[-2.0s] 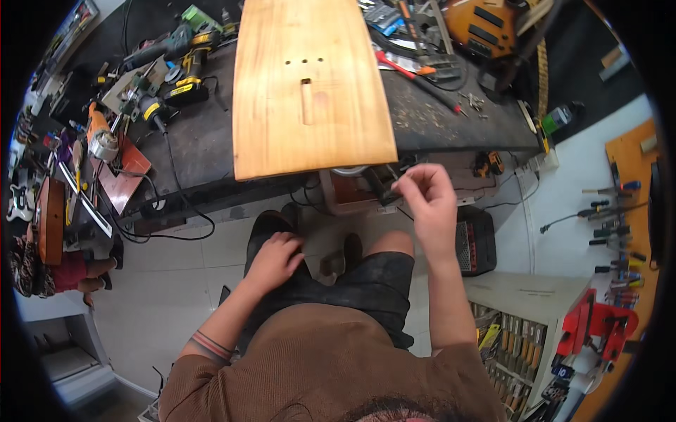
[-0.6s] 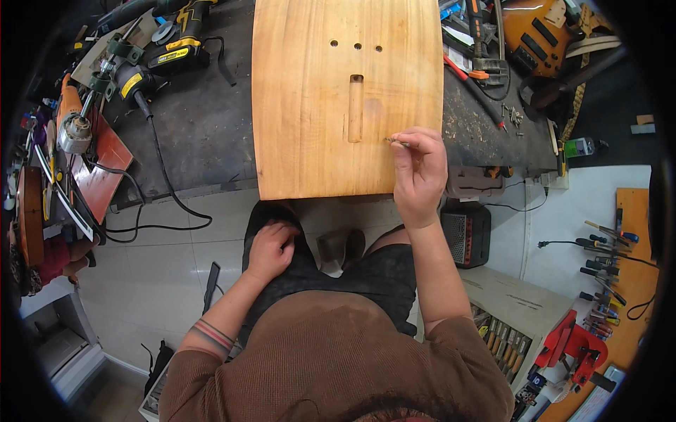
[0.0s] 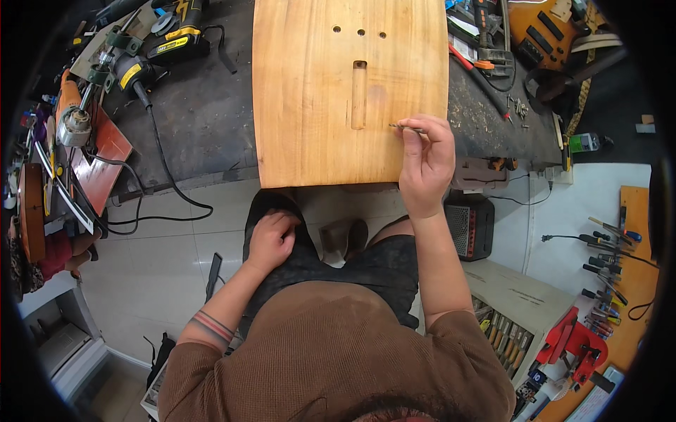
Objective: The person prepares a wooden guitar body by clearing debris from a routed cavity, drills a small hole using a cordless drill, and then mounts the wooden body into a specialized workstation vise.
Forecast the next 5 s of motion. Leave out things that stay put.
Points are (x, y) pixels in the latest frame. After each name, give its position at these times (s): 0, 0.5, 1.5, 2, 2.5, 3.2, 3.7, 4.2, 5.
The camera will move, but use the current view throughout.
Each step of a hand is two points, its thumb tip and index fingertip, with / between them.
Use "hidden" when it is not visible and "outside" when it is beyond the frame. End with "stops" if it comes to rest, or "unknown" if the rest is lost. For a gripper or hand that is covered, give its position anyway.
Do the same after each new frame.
teal cordless drill: (116, 8) (116, 8) (116, 8) (116, 8) (116, 8) (116, 8) (116, 8) outside hidden
long twist drill bit: (406, 128) (410, 124) (420, 80) (427, 67) (482, 177) (479, 120) hidden hidden hidden
left hand: (291, 229)/(296, 224) (291, 228)/(296, 222) (292, 228)/(297, 222) (304, 217)/(312, 208) (309, 261)/(312, 247) (430, 266)/(432, 246) (249, 169)/(256, 140) (168, 7)/outside unknown
right hand: (404, 130)/(410, 123) (413, 120)/(419, 113) (428, 79)/(430, 77) (445, 58)/(441, 62) (492, 169)/(487, 169) (486, 120)/(478, 107) (480, 108)/(475, 95) (452, 117)/(462, 112) unknown

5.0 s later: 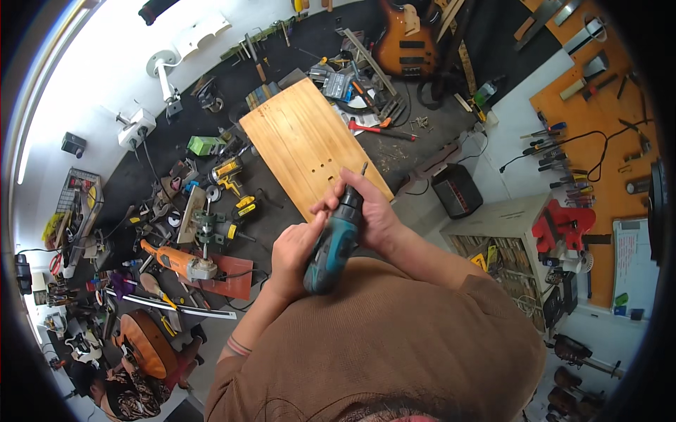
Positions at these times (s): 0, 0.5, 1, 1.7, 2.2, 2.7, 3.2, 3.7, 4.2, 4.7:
teal cordless drill: (334, 243) (342, 184) (332, 224) (332, 230) (360, 205) (368, 209) (386, 214) (392, 215) (400, 210) (400, 206)
long twist drill bit: hidden hidden hidden hidden hidden (342, 133) (355, 134) (364, 129) stops
short metal bit: (363, 169) (315, 102) (289, 69) hidden hidden hidden hidden hidden hidden hidden
left hand: (328, 251)/(327, 220) (341, 199)/(328, 162) (351, 233)/(316, 212) (350, 236)/(317, 220) (367, 215)/(341, 188) (379, 216)/(350, 195) (381, 223)/(377, 214) (387, 223)/(388, 208) (389, 226)/(376, 219) (386, 224)/(387, 210)
right hand: (349, 170)/(341, 192) (347, 104)/(339, 127) (287, 77)/(288, 85) (368, 117)/(370, 118) (380, 150)/(383, 149) (341, 125)/(337, 137) (358, 127)/(354, 146) (368, 126)/(363, 148) (371, 125)/(366, 150) (372, 123)/(372, 149)

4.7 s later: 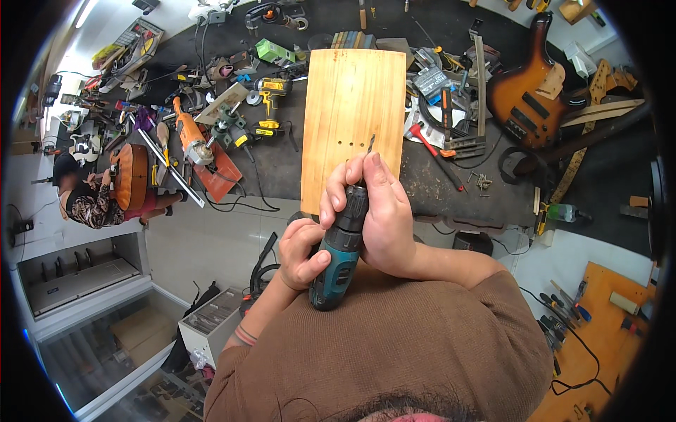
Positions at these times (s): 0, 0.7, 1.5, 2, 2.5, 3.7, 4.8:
teal cordless drill: (338, 253) (341, 252) (342, 253) (346, 259) (347, 266) (350, 270) (346, 267)
long twist drill bit: (369, 151) (379, 146) (386, 147) (386, 150) (395, 156) (394, 170) (391, 164)
left hand: (331, 250)/(334, 242) (334, 249)/(337, 238) (329, 252)/(327, 227) (338, 249)/(329, 233) (334, 263)/(336, 260) (335, 266)/(337, 249) (322, 267)/(332, 247)
right hand: (377, 152)/(353, 180) (388, 146)/(363, 176) (392, 153)/(365, 180) (395, 156)/(368, 183) (408, 158)/(376, 185) (402, 176)/(372, 204) (399, 172)/(369, 201)

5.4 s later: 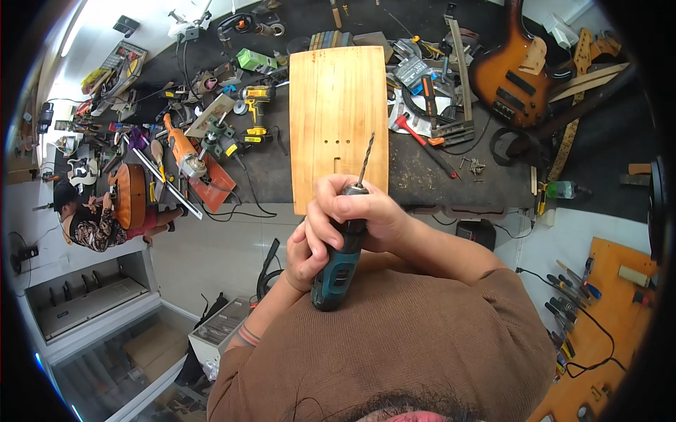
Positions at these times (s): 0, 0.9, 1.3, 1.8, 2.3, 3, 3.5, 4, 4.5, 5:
teal cordless drill: (338, 258) (303, 200) (352, 196) (398, 208) (435, 186) (435, 195) (429, 185) (429, 179) (427, 173) hidden
long twist drill bit: (367, 159) (327, 114) (398, 152) hidden hidden (479, 172) (471, 149) (465, 147) hidden hidden
left hand: (318, 252)/(329, 224) (323, 215)/(288, 188) (347, 224)/(351, 180) (383, 244)/(412, 200) (426, 212)/(453, 174) (423, 194)/(463, 187) (415, 181)/(450, 165) (416, 188)/(435, 163) (364, 282)/(351, 261) (351, 316)/(345, 307)
right hand: (335, 197)/(333, 215) (422, 145)/(396, 140) outside outside outside (446, 227)/(460, 214) (446, 205)/(457, 187) (448, 198)/(448, 184) (440, 207)/(442, 200) (366, 259)/(357, 251)

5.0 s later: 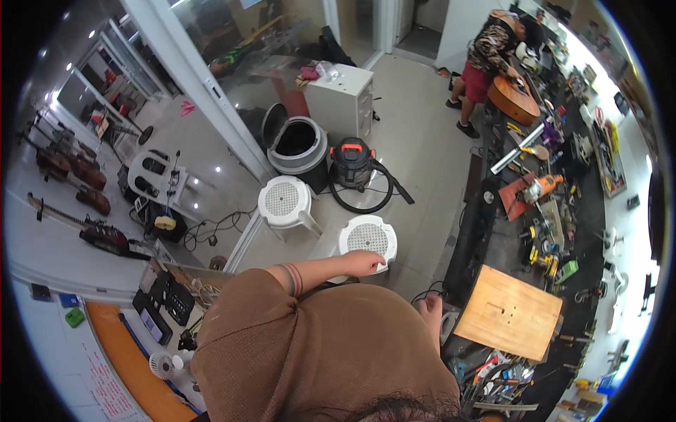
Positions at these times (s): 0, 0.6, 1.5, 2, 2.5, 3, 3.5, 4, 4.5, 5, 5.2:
left hand: (376, 268)/(384, 265) (319, 254)/(320, 245) (310, 327)/(303, 326) (251, 219)/(251, 214) (196, 206)/(199, 205) (169, 194)/(172, 194) (186, 114)/(190, 111) (183, 85)/(186, 84) (168, 84)/(170, 83) (168, 81)/(169, 82) (173, 78)/(175, 78)
right hand: (423, 304)/(430, 299) (376, 238)/(377, 224) (369, 246)/(367, 239) (317, 219)/(319, 217) (215, 190)/(218, 191) (198, 149)/(200, 152) (206, 113)/(208, 115) (195, 87)/(196, 87) (184, 82)/(184, 84) (175, 79)/(175, 81) (183, 72)/(183, 74)

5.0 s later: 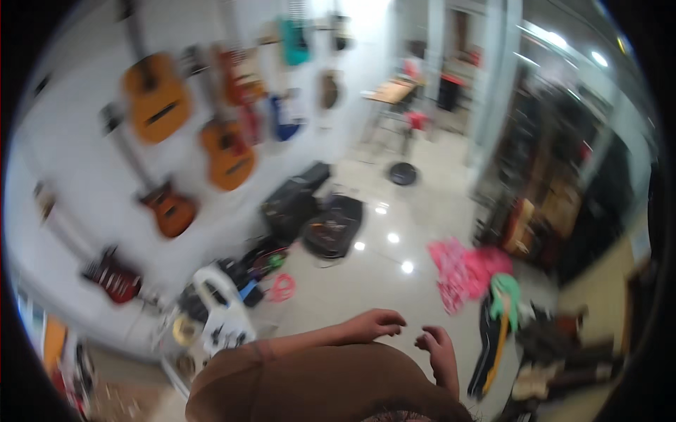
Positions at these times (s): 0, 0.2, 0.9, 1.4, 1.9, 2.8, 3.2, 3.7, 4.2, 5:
sunburst electric guitar with green pickups: hidden hidden hidden hidden hidden outside (251, 397) (186, 257) (113, 188) (96, 156)
left hand: (400, 332)/(405, 328) (443, 312)/(446, 312) (475, 371)/(476, 377) outside unknown
right hand: (427, 335)/(425, 329) (464, 337)/(463, 331) (440, 403)/(442, 401) outside outside outside (273, 337)/(264, 341) (250, 285)/(242, 282) (164, 238)/(165, 243) (131, 199)/(132, 203)

